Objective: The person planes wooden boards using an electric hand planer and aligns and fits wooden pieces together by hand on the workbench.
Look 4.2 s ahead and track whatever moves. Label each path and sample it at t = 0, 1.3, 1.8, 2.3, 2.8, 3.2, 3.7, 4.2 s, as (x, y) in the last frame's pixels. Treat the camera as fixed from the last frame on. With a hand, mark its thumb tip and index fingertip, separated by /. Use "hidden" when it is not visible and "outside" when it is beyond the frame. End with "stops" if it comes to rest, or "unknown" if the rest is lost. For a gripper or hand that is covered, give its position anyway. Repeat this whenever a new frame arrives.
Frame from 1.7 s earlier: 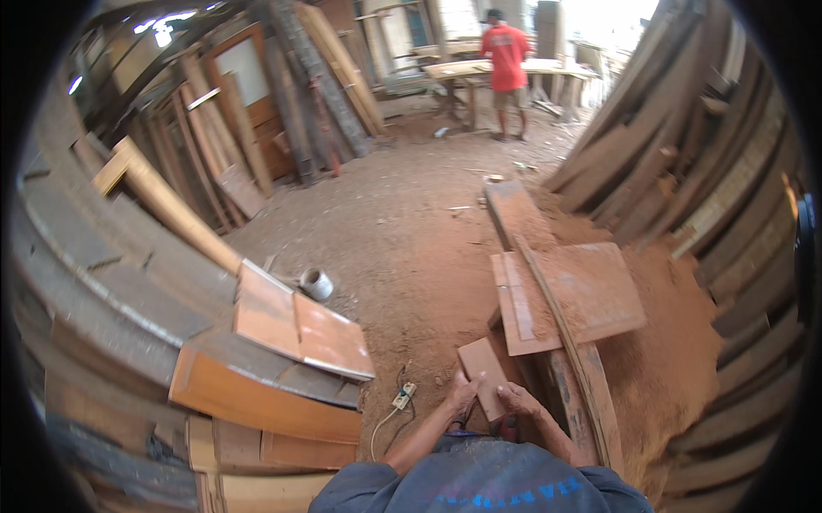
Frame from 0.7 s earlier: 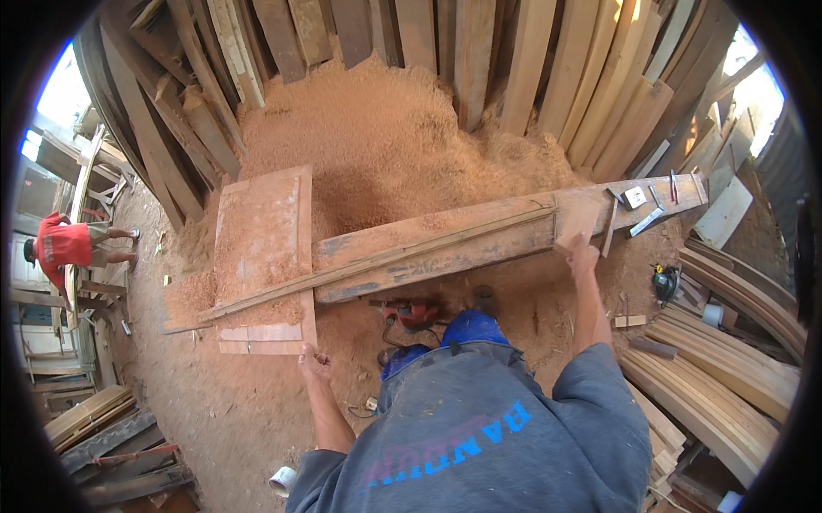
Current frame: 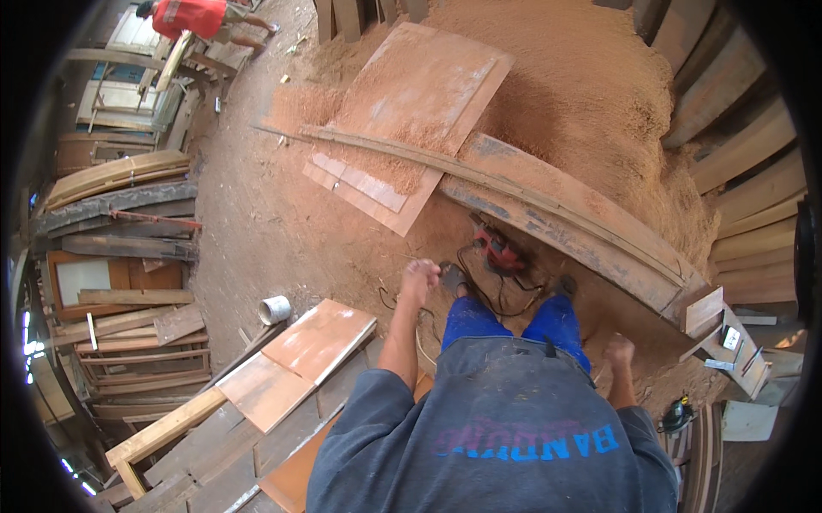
red electric hand planer: (498, 250) (489, 258) (403, 281) (379, 246) (347, 222) (301, 197) (377, 243) (337, 219)
left hand: (427, 259)/(430, 264) (462, 338)/(440, 332) (423, 320)/(421, 323) (410, 271)/(387, 266) (372, 244)/(362, 236) (316, 206)/(318, 203) (395, 263)/(385, 252) (361, 241)/(352, 232)
right hand: (611, 337)/(608, 338) (483, 260)/(493, 243) (411, 289)/(419, 286) (386, 266)/(402, 270) (351, 239)/(369, 235) (293, 196)/(312, 204) (383, 259)/(402, 257) (342, 236)/(362, 236)

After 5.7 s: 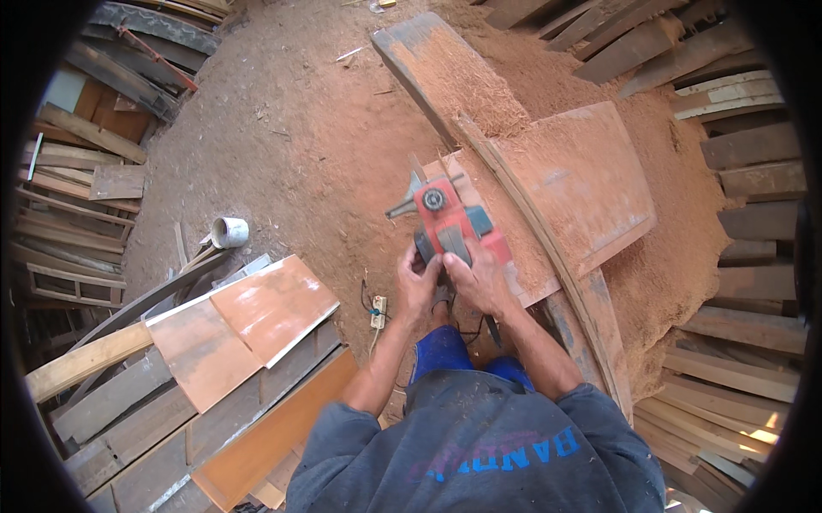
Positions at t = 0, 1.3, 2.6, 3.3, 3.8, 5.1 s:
red electric hand planer: (452, 228) (493, 353) hidden (463, 336) stops
long thin wooden strip: (559, 263) (559, 263) (559, 263) (559, 263) (571, 310) (593, 353)
left hand: (441, 256)/(433, 240) (428, 150)/(413, 145) (407, 139)/(397, 134) (407, 135)/(392, 124) (428, 143)/(415, 130) (475, 216)/(456, 209)
right hand: (449, 256)/(456, 254) (486, 361)/(493, 357) unknown

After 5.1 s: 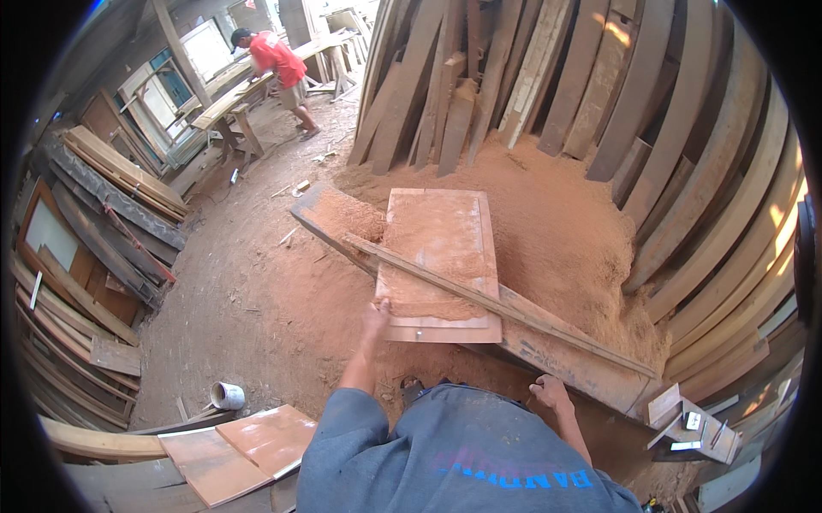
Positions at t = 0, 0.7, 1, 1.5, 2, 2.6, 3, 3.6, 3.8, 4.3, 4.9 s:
large dusty wooden panel: (439, 263) (474, 281) (475, 283) (486, 294) (492, 300) (487, 306) (443, 289) (451, 289) (452, 291) (444, 293) (442, 293)
long thin wooden strip: (501, 309) (501, 309) (501, 309) (501, 309) (501, 309) (501, 309) (501, 309) (523, 334) (531, 336) (535, 329) (504, 316)
left hand: (388, 300)/(379, 306) (438, 306)/(436, 311) (451, 313)/(450, 316) (458, 317)/(454, 313) (472, 334)/(468, 334) (445, 323)/(445, 321) (393, 306)/(393, 305) (439, 329)/(451, 333) (431, 328)/(442, 336) (415, 333)/(431, 339) (453, 362)/(440, 343)
right hand: (530, 387)/(537, 384) (520, 379)/(525, 374) (527, 384)/(531, 384) (540, 365)/(529, 371) (556, 369)/(551, 374) (546, 390)/(542, 389) (501, 370)/(497, 370) (556, 349)/(564, 353) (557, 346)/(564, 350) (561, 330)/(569, 331) (552, 347)/(554, 345)

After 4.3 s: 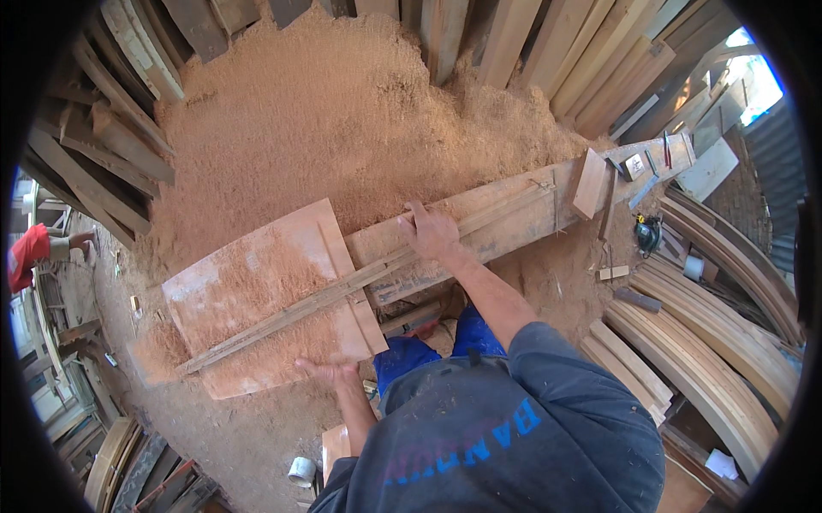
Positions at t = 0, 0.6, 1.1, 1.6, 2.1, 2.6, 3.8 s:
large dusty wooden panel: (272, 301) (269, 309) (269, 309) (270, 316) (275, 333) stops
long thin wooden strip: (370, 273) (329, 295) (318, 289) stops
left hand: (295, 362)/(312, 338) (343, 365)/(316, 361) (233, 396)/(237, 410) (303, 354)/(316, 348) (368, 375)/(373, 374) (446, 331)/(444, 329) (401, 324)/(400, 317)
right hand: (401, 223)/(412, 208) (407, 261)/(408, 252) (436, 318)/(441, 314) (467, 315)/(472, 310) (460, 338)/(461, 328) (482, 312)/(475, 297) (421, 339)/(408, 321)

